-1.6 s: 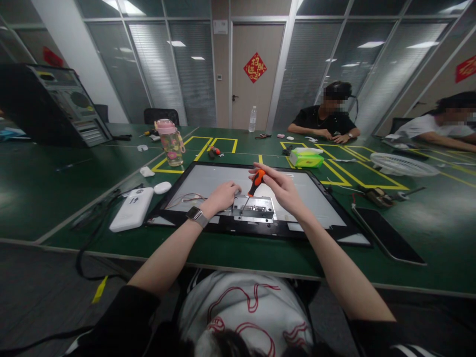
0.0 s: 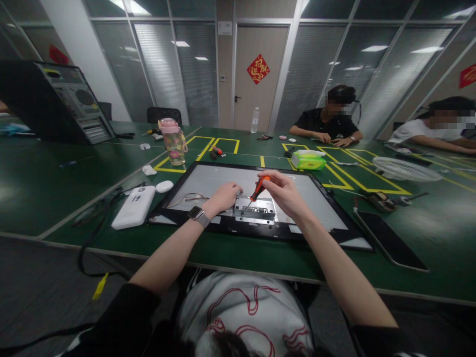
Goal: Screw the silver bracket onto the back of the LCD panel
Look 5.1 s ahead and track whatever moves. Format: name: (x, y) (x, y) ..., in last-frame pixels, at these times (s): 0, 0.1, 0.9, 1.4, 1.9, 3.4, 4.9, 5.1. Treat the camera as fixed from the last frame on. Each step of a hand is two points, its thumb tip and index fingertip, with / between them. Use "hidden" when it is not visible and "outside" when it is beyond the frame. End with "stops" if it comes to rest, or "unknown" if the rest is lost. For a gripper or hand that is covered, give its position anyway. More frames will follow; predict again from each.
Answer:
orange and black screwdriver: (255, 193) (254, 192) (255, 192) (255, 194) (256, 192) (255, 189) (273, 189) (273, 190)
right hand: (262, 182)/(257, 176) (264, 180)/(257, 171) (259, 181)/(255, 171) (262, 179)/(258, 175) (266, 177)/(258, 170) (261, 180)/(257, 167) (274, 175)/(272, 167) (273, 176)/(271, 168)

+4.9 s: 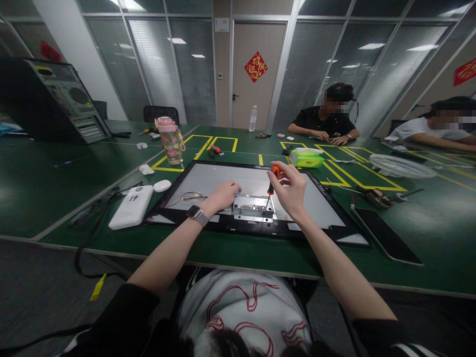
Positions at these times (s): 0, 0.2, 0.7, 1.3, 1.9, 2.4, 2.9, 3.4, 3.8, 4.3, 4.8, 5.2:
right hand: (272, 174)/(270, 165) (271, 175)/(269, 167) (278, 171)/(270, 176) (281, 171)/(273, 170) (276, 174)/(270, 171) (277, 174)/(273, 170) (279, 172)/(273, 167) (279, 171)/(272, 166) (273, 175)/(272, 169) (279, 171)/(275, 171) stops

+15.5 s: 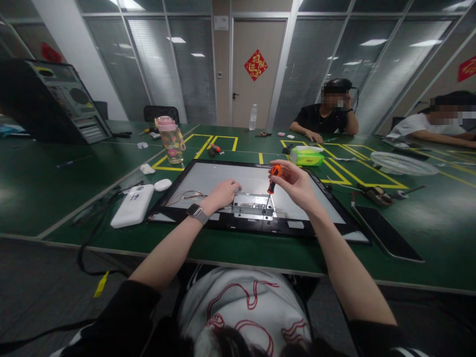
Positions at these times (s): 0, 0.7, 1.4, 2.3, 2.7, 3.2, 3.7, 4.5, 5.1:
orange and black screwdriver: (271, 185) (261, 184) (257, 188) stops
right hand: (271, 178)/(270, 166) (269, 175)/(270, 160) (263, 180)/(263, 167) (266, 173)/(259, 168) (265, 176)/(258, 167) (263, 176)/(260, 171) (261, 177)/(260, 169) (261, 179)/(256, 165) (262, 176)/(259, 168)

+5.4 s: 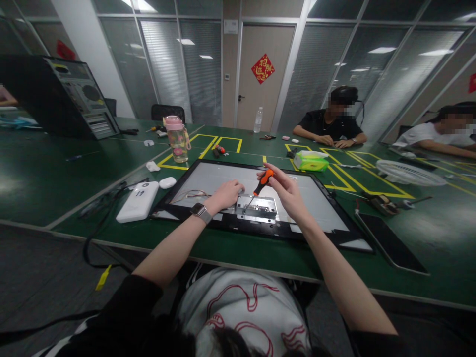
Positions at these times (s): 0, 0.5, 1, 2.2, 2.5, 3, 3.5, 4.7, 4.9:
orange and black screwdriver: (259, 188) (260, 188) (261, 189) (283, 185) (285, 186) (287, 186) (286, 187) (283, 188) (282, 189)
left hand: (237, 192)/(245, 191) (236, 192)/(245, 192) (236, 193)/(245, 192) (238, 190)/(245, 188) (245, 202)/(245, 202) (243, 212)/(244, 215) (242, 212)/(243, 216) (255, 201)/(256, 204) (246, 196)/(247, 197)
right hand: (268, 179)/(263, 166) (266, 180)/(265, 166) (265, 183)/(265, 171) (293, 166)/(291, 167) (292, 169)/(292, 167) (293, 169)/(292, 167) (292, 169)/(292, 167) (288, 171)/(287, 170) (285, 172)/(285, 171)

